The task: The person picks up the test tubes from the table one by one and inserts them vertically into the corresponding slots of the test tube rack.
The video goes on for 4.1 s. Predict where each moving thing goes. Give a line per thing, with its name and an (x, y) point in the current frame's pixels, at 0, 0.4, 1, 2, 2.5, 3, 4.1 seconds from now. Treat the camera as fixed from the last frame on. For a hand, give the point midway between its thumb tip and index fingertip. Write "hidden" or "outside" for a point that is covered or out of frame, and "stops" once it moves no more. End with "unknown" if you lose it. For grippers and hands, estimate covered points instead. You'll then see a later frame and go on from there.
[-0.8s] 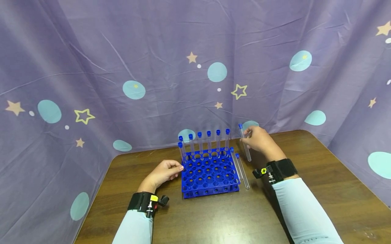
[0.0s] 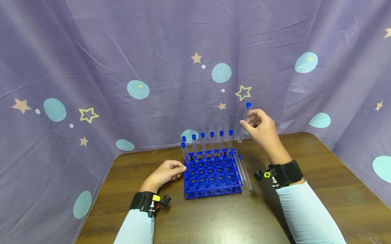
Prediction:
clear test tube with blue cap: (244, 123) (228, 126) (200, 144) (195, 155) stops
right hand: (240, 119) (224, 125) (197, 141) (190, 153) (191, 157) (195, 157) (229, 148)

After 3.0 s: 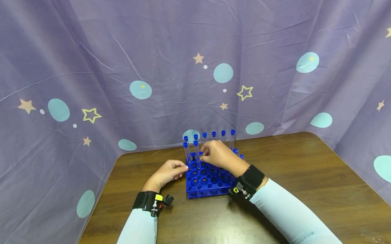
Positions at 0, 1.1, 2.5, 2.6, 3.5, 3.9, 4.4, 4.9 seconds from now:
clear test tube with blue cap: (243, 159) (243, 159) (251, 164) (251, 164) (253, 163) (252, 157) (252, 153) (251, 146)
right hand: (197, 157) (231, 147) (242, 160) (242, 159) (242, 158) (243, 153) (240, 145) (241, 139)

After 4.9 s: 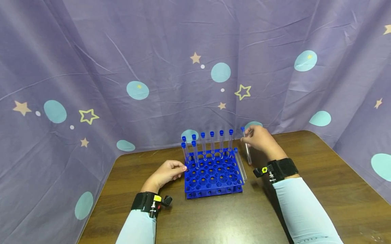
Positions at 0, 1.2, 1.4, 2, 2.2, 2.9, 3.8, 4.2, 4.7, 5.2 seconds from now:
clear test tube with blue cap: (247, 146) (246, 133) (246, 131) (238, 127) (233, 128) (209, 143) (204, 154) stops
right hand: (239, 138) (242, 127) (242, 125) (235, 121) (231, 122) (206, 139) (198, 151) (199, 152) (200, 154) (211, 140)

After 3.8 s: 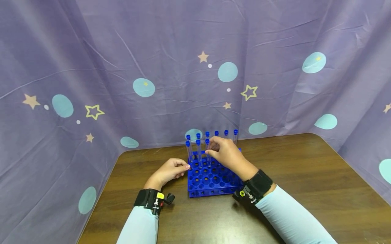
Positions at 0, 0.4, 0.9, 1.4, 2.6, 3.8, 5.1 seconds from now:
right hand: (202, 150) (203, 151) (204, 153) (216, 140) (239, 145) (237, 156) (241, 156)

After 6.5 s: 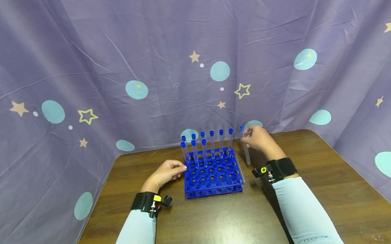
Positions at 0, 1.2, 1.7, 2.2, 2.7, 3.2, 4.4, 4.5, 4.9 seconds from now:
clear test tube with blue cap: (246, 145) (243, 127) (243, 124) (237, 122) (226, 130) (217, 143) (214, 152) stops
right hand: (239, 137) (239, 122) (239, 119) (234, 119) (222, 128) (213, 139) (209, 151) stops

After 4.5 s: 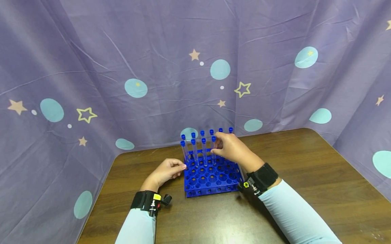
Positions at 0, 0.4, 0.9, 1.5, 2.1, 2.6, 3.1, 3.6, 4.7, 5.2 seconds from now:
clear test tube with blue cap: (241, 172) (241, 172) (241, 172) (241, 172) (241, 172) (241, 172) (239, 167) (243, 163) stops
right hand: (209, 150) (209, 150) (213, 150) (229, 137) (235, 139) (233, 148) (231, 154) stops

